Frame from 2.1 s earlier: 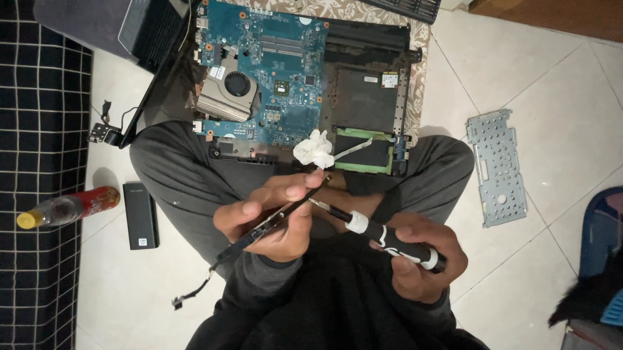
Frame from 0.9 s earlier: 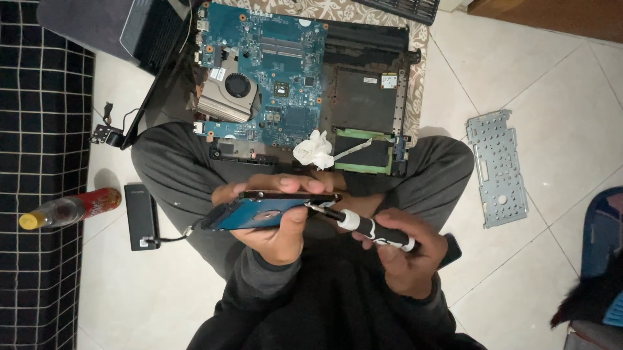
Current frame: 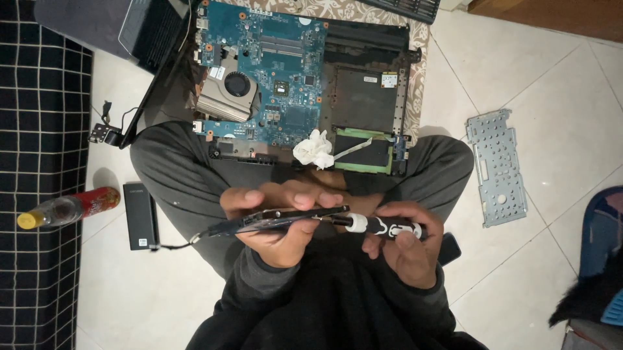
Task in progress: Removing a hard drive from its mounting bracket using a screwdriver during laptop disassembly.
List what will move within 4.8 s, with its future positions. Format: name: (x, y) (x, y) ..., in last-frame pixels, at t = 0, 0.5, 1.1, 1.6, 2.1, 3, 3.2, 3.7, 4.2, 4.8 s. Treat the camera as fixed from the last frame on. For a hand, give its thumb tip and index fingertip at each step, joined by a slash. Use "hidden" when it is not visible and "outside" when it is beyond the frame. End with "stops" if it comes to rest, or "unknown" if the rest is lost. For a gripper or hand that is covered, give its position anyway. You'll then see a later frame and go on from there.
laptop hard drive with bracket and cable: (280, 219) (273, 207) (273, 194) (280, 218) (280, 220) (278, 226) (276, 228) (270, 235) (272, 239) (270, 240)
black and white screwdriver: (375, 226) (376, 235) (401, 244) (387, 250) (387, 251) (383, 250) (382, 251) (367, 248) (365, 250) (358, 245)
left hand: (313, 220)/(257, 199) (307, 209)/(256, 173) (305, 200)/(263, 160) (312, 220)/(258, 192) (308, 221)/(257, 193) (313, 221)/(253, 200) (311, 224)/(250, 210) (300, 231)/(246, 224) (305, 226)/(250, 230) (300, 241)/(246, 231)
right hand: (404, 233)/(385, 211) (387, 246)/(388, 222) (410, 258)/(423, 240) (400, 265)/(408, 244) (399, 267)/(407, 244) (396, 265)/(405, 243) (394, 268)/(406, 244) (371, 257)/(388, 247) (366, 262)/(384, 246) (351, 255)/(366, 237)

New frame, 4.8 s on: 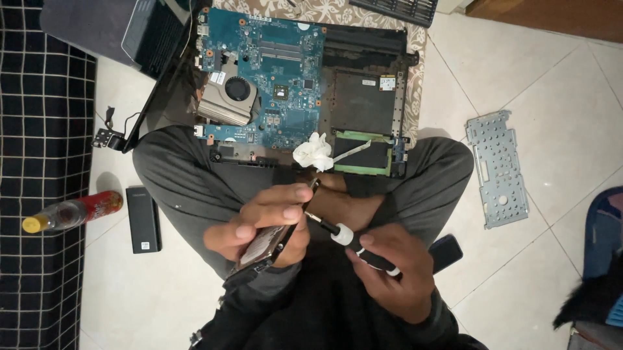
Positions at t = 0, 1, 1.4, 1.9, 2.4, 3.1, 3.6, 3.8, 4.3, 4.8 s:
laptop hard drive with bracket and cable: (270, 241) (279, 208) (288, 164) (293, 181) (295, 190) (297, 185) (296, 184) (294, 179) (293, 176) (293, 173)
black and white screwdriver: (358, 246) (363, 212) (357, 181) (365, 192) (367, 190) (370, 196) (368, 193) (364, 198) stops
left hand: (301, 242)/(247, 233) (311, 187)/(269, 192) (311, 153)/(292, 152) (316, 163)/(301, 163) (321, 169)/(300, 176) (322, 167)/(304, 169) (321, 164)/(302, 169) (320, 160)/(300, 166) stops
right hand: (351, 256)/(367, 239) (369, 226)/(374, 206) (385, 175)/(372, 210) (369, 198)/(367, 199) (378, 193)/(373, 184) (378, 206)/(379, 198) (391, 192)/(373, 205) (351, 217)/(370, 191) (351, 214)/(378, 187) (341, 211)/(369, 178)

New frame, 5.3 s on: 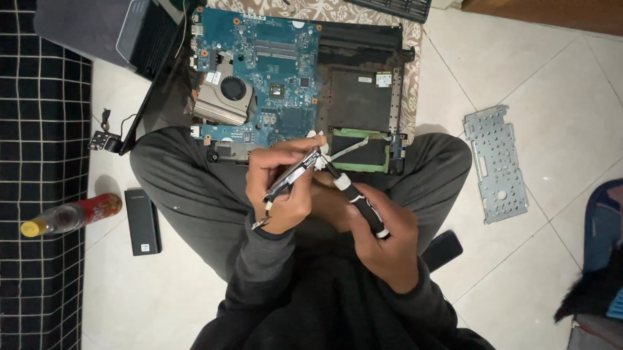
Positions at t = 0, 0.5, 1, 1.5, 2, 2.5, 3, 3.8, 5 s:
laptop hard drive with bracket and cable: (293, 174) (294, 175) (292, 174) (293, 174) (279, 163) (275, 134) (277, 136) (271, 138) (277, 140)
black and white screwdriver: (355, 197) (355, 197) (356, 199) (355, 196) (347, 185) (356, 181) (343, 186) (350, 192) (343, 195)
left hand: (313, 159)/(300, 160) (311, 162)/(301, 162) (315, 160)/(299, 161) (314, 160)/(298, 163) (303, 149)/(283, 149) (244, 132)/(266, 101) (249, 138)/(259, 97) (251, 140)/(257, 98) (256, 146)/(262, 102)
right hand: (352, 206)/(352, 184) (353, 206)/(351, 187) (341, 209)/(354, 181) (353, 203)/(348, 189) (342, 194)/(341, 179) (351, 199)/(357, 171) (340, 201)/(341, 173) (348, 208)/(349, 179) (347, 213)/(343, 185)

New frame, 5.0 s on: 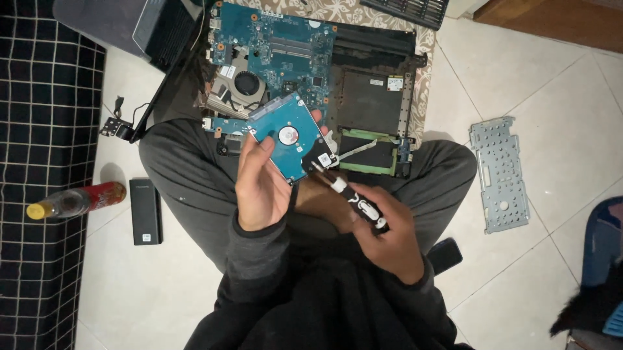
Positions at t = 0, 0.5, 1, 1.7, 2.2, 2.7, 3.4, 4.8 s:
laptop hard drive with bracket and cable: (291, 138) (291, 138) (290, 137) (294, 137) (287, 167) (321, 163) (375, 113) (326, 139)
black and white screwdriver: (351, 196) (353, 199) (351, 199) (355, 196) (380, 203) (374, 167) (404, 156) (438, 157)
left hand: (271, 143)/(278, 99) (272, 141)/(279, 99) (271, 141)/(278, 99) (265, 143)/(266, 108) (260, 149)/(325, 128) (312, 137)/(348, 122) (354, 88)/(388, 57) (354, 152)/(352, 137)
right hand: (354, 214)/(352, 187) (355, 214)/(354, 187) (355, 214)/(349, 188) (358, 214)/(355, 186) (359, 210)/(369, 198) (346, 169)/(349, 170) (397, 177)/(409, 152) (444, 166)/(461, 153)

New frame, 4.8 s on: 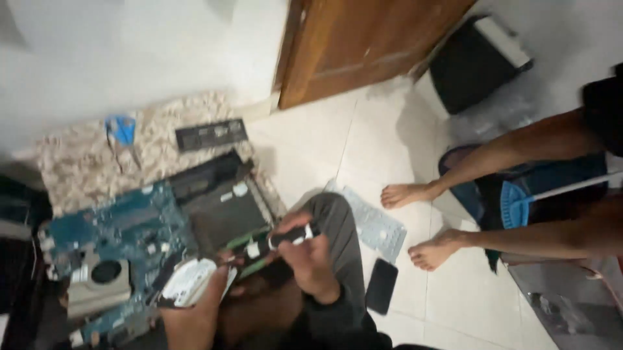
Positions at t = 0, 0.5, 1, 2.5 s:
laptop hard drive with bracket and cable: (192, 282) (187, 289) (169, 287) (142, 284)
black and white screwdriver: (273, 243) (270, 265) (271, 269) (281, 233)
left hand: (222, 276)/(215, 265) (218, 280)/(206, 273) (203, 276)/(199, 271) (157, 277)/(113, 268)
right hand: (281, 246)/(285, 231) (263, 278)/(271, 258) (257, 277)/(272, 270) (284, 232)/(287, 221)

